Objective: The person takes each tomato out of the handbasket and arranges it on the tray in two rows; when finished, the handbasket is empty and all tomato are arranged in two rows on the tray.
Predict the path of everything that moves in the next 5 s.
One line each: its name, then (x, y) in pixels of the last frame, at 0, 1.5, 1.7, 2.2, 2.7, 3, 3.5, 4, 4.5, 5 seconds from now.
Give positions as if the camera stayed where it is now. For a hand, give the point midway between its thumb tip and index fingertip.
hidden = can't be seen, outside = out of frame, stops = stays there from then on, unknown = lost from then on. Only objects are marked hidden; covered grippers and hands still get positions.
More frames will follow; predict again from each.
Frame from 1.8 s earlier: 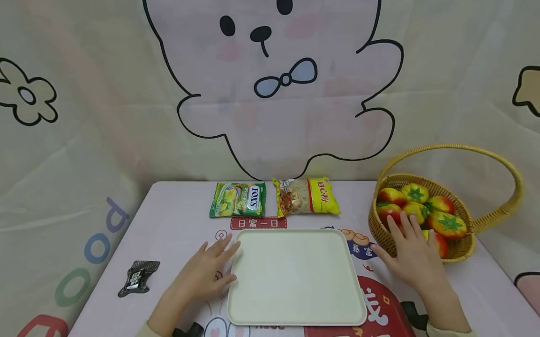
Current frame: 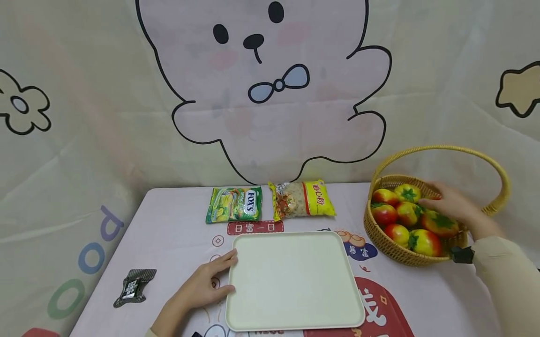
yellow-red tomato with green calyx: (408, 194) (404, 194) (404, 194) (405, 193) (406, 188) (407, 187) (408, 179) (402, 188) (364, 204) (305, 213)
right hand: (428, 192) (412, 192) (411, 193) (411, 194) (413, 188) (413, 186) (414, 177) (408, 185) (371, 202) (309, 212)

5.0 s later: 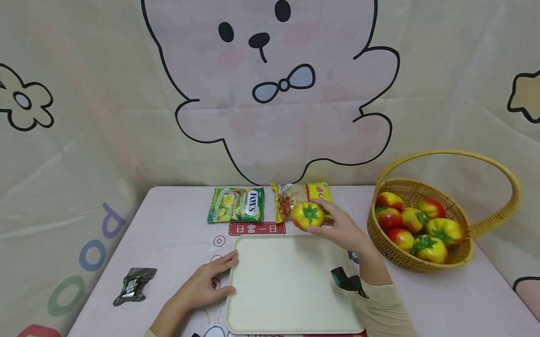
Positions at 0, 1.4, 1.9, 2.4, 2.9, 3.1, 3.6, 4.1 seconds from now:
yellow-red tomato with green calyx: (308, 216) (261, 240) stops
right hand: (312, 215) (263, 239) (263, 239) (269, 236) (285, 225) (298, 218) (355, 210) (410, 198)

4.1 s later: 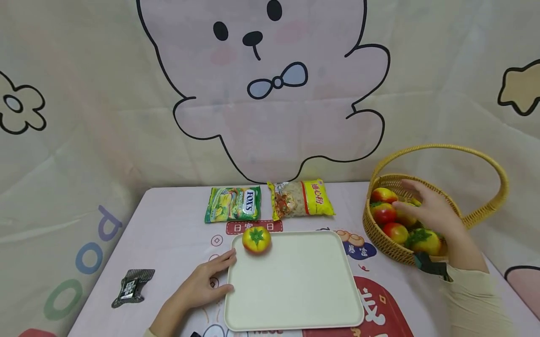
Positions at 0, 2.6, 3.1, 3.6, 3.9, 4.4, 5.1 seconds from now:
yellow-red tomato with green calyx: hidden (423, 195) (419, 188) (413, 196) (399, 200) (359, 207) (307, 217)
right hand: (403, 193) (430, 196) (422, 185) (417, 193) (405, 198) (365, 206) (313, 214)

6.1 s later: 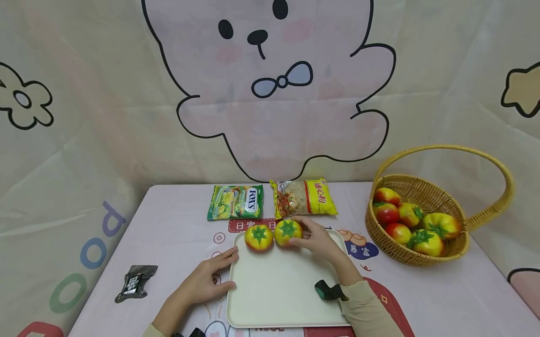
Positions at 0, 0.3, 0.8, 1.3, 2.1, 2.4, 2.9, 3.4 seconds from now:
right hand: (292, 230) (292, 232) (291, 234) (290, 234) (300, 231) (313, 224) (351, 209) (401, 191)

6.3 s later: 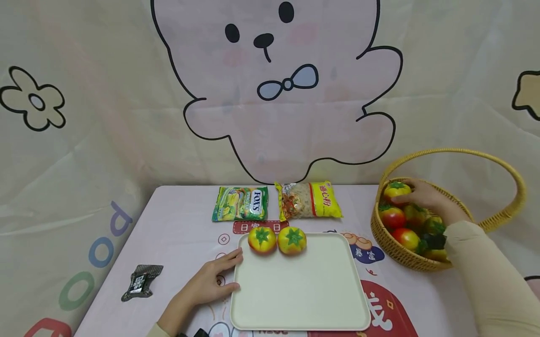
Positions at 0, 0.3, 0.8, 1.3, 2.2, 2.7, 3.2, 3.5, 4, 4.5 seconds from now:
yellow-red tomato with green calyx: (397, 192) (400, 191) (404, 194) (392, 207) (337, 219) (321, 230) (317, 237) (314, 238) stops
right hand: (400, 192) (404, 189) (410, 192) (401, 205) (344, 220) (325, 230) (321, 237) (318, 237) stops

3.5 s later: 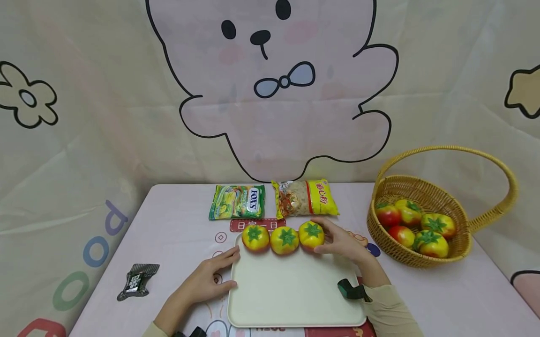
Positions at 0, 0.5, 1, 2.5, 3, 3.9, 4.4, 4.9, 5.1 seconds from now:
right hand: (315, 235) (315, 237) (315, 238) (345, 221) (389, 202) (419, 195) (413, 206) stops

